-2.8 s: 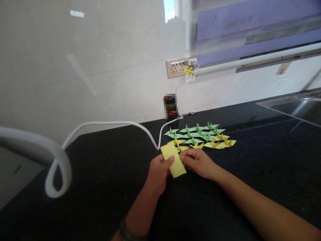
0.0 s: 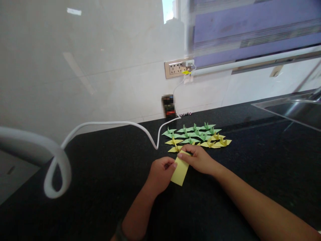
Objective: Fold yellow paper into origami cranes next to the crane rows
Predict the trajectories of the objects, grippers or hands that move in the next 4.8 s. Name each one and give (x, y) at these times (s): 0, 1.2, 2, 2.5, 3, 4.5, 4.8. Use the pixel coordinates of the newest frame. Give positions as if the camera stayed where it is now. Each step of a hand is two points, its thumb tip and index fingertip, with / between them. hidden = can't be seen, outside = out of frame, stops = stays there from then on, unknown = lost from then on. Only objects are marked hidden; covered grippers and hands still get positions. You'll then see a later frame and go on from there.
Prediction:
yellow origami paper sheet: (181, 169) (175, 160) (175, 167) (175, 167) (174, 166) (172, 160) (173, 162)
left hand: (177, 163)/(178, 166) (169, 153)/(173, 150) (172, 155)/(175, 155) (173, 156)/(175, 155) (173, 156)/(174, 155) (175, 157)/(174, 152) (175, 157)/(175, 154)
right hand: (181, 155)/(182, 158) (179, 152)/(180, 152) (178, 157)/(177, 160) (177, 157)/(176, 160) (177, 158)/(176, 160) (177, 160)/(180, 165) (177, 160)/(181, 165)

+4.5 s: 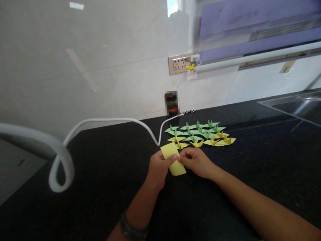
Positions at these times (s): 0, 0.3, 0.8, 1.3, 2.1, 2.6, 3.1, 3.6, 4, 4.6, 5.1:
yellow origami paper sheet: (174, 159) (174, 160) (175, 160) (174, 161) (174, 161) (175, 155) (176, 153) (178, 149) (176, 154) (173, 154) (174, 158)
left hand: (177, 155)/(176, 150) (177, 155)/(177, 152) (171, 152)/(167, 157) (167, 150)/(165, 153) (156, 146)/(165, 148) (178, 156)/(180, 155) (173, 154)/(172, 161) (176, 155)/(174, 166) (174, 153)/(175, 156) (170, 151)/(174, 151) (171, 151)/(174, 148)
right hand: (178, 158)/(181, 164) (179, 158)/(182, 163) (179, 158)/(183, 163) (179, 159)/(184, 165) (179, 159)/(183, 165) (180, 155)/(182, 160) (181, 153)/(184, 159) (184, 148)/(186, 154) (182, 153)/(185, 157) (183, 151)/(180, 150) (184, 161)/(178, 162)

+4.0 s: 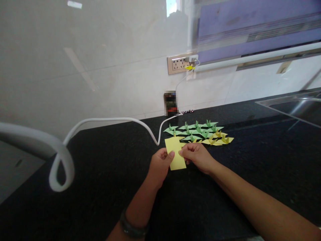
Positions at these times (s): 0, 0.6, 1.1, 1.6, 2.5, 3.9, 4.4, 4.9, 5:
yellow origami paper sheet: (176, 153) (172, 153) (174, 157) (174, 160) (178, 153) (176, 155) (179, 160) (176, 151) (176, 151)
left hand: (173, 152)/(175, 155) (169, 150)/(173, 151) (170, 150)/(173, 148) (170, 149)/(175, 147) (178, 154)/(181, 150) (172, 152)/(177, 148) (175, 158)/(175, 159) (172, 153)/(172, 153) (171, 152)/(171, 152)
right hand: (180, 152)/(184, 156) (182, 150)/(179, 149) (182, 159)/(177, 161) (180, 167)/(173, 166) (178, 156)/(179, 154) (181, 148)/(181, 150) (181, 152)/(180, 155) (178, 154)/(182, 157) (179, 153)/(184, 157)

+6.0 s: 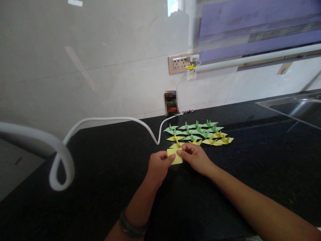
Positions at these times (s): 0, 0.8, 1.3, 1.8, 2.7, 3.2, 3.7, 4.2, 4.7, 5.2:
yellow origami paper sheet: (175, 156) (174, 155) (172, 153) (175, 155) (177, 145) (173, 159) (172, 164) (173, 153) (174, 151) (170, 155)
left hand: (175, 155)/(176, 156) (174, 153)/(175, 154) (172, 153)/(173, 152) (175, 154)/(176, 156) (166, 146)/(177, 153) (170, 149)/(173, 152) (173, 152)/(173, 158) (168, 149)/(168, 155) (169, 149)/(173, 150) (168, 150)/(168, 147)
right hand: (179, 152)/(182, 156) (178, 151)/(181, 157) (177, 156)/(179, 163) (176, 154)/(176, 151) (185, 148)/(182, 146) (181, 158)/(173, 157) (180, 160)/(172, 161) (181, 156)/(173, 153) (182, 153)/(175, 149) (177, 166)/(171, 150)

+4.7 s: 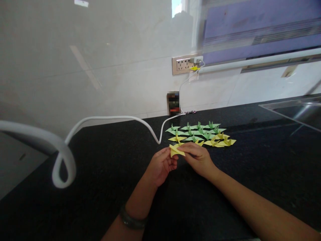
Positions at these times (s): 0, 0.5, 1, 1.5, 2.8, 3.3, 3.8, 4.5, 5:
yellow origami paper sheet: (176, 151) (172, 155) (179, 154) (178, 159) (171, 160) (170, 160) (170, 161) (171, 161) (174, 162)
left hand: (171, 149)/(175, 150) (170, 150)/(170, 147) (176, 154)/(172, 145) (176, 154)/(178, 154) (171, 150)/(174, 152) (171, 151)/(173, 152) (171, 151)/(174, 152) (173, 151)/(172, 154) (176, 154)/(175, 155)
right hand: (184, 153)/(177, 149) (178, 166)/(173, 150) (185, 149)/(183, 151) (182, 152)/(180, 152) (183, 156)/(177, 156) (183, 161)/(176, 159) (184, 161)/(176, 161) (182, 163)/(177, 163) (179, 155)/(178, 160)

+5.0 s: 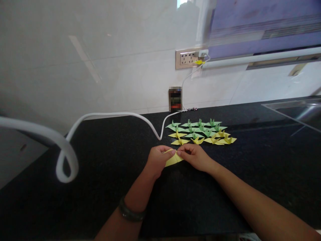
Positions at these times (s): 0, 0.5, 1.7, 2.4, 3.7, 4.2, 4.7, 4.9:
yellow origami paper sheet: (174, 159) (173, 159) (170, 151) (174, 146) (173, 155) stops
left hand: (176, 150)/(175, 152) (176, 150)/(175, 152) (168, 143)/(167, 145) (172, 144)/(177, 147) (172, 147)/(174, 149) stops
right hand: (179, 152)/(178, 156) (179, 153)/(179, 156) (186, 146)/(186, 150) (181, 159)/(173, 156) (183, 153)/(175, 150) (184, 156)/(175, 153) (183, 157)/(174, 155) (182, 158)/(174, 155)

